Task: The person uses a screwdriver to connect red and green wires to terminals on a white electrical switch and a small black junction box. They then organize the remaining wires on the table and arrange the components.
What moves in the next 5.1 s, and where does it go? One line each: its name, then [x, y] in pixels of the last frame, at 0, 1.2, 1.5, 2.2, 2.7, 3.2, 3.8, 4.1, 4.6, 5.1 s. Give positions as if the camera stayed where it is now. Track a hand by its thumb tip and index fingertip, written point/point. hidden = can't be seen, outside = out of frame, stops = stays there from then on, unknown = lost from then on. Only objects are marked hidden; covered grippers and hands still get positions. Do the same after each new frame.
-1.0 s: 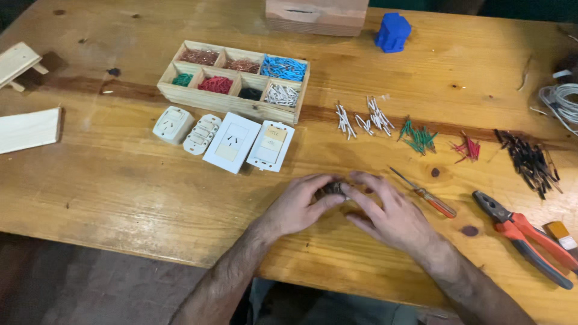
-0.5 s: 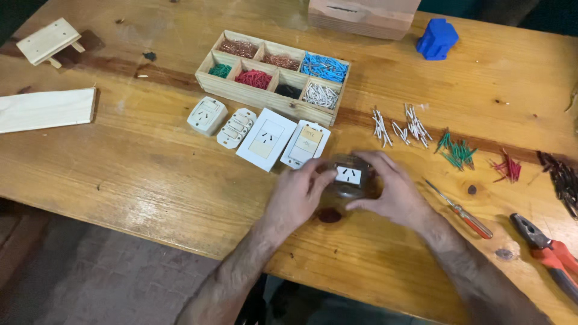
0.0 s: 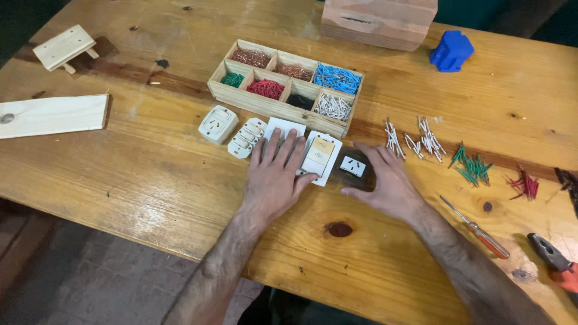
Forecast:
small black junction box with white socket: [352, 168] [335, 160] stops
white switch frame with beige insert: [319, 157] [306, 150] stops
red-handled screwdriver: [477, 229] [477, 229] [477, 229] [477, 229] [477, 229] [477, 229] [490, 234] [529, 258] [577, 279] outside
orange and gray pliers: [562, 269] [562, 269] [562, 269] [562, 269] [562, 269] [562, 269] outside outside outside outside
left hand: [318, 175]/[303, 141] [304, 173]/[296, 137] [260, 157]/[248, 131] [221, 137]/[206, 116] [223, 137]/[215, 121] [412, 253]/[412, 235] [504, 254]/[512, 250] [545, 286]/[547, 281] outside outside
right hand: [346, 194]/[355, 142] [324, 186]/[335, 133] [327, 186]/[338, 137] [328, 163]/[337, 128] [347, 164]/[350, 134] [514, 270]/[529, 256] outside outside outside outside

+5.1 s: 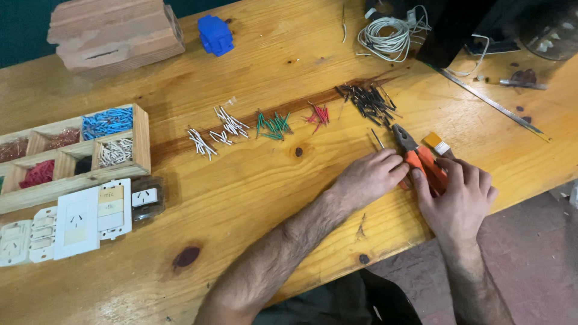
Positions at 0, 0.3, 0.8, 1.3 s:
left hand: [394, 175]/[402, 168] [366, 187]/[377, 175] [233, 259]/[201, 219] [227, 264]/[204, 223]
right hand: [416, 170]/[440, 163] [391, 185]/[407, 173] [269, 249]/[256, 209] [254, 255]/[238, 216]

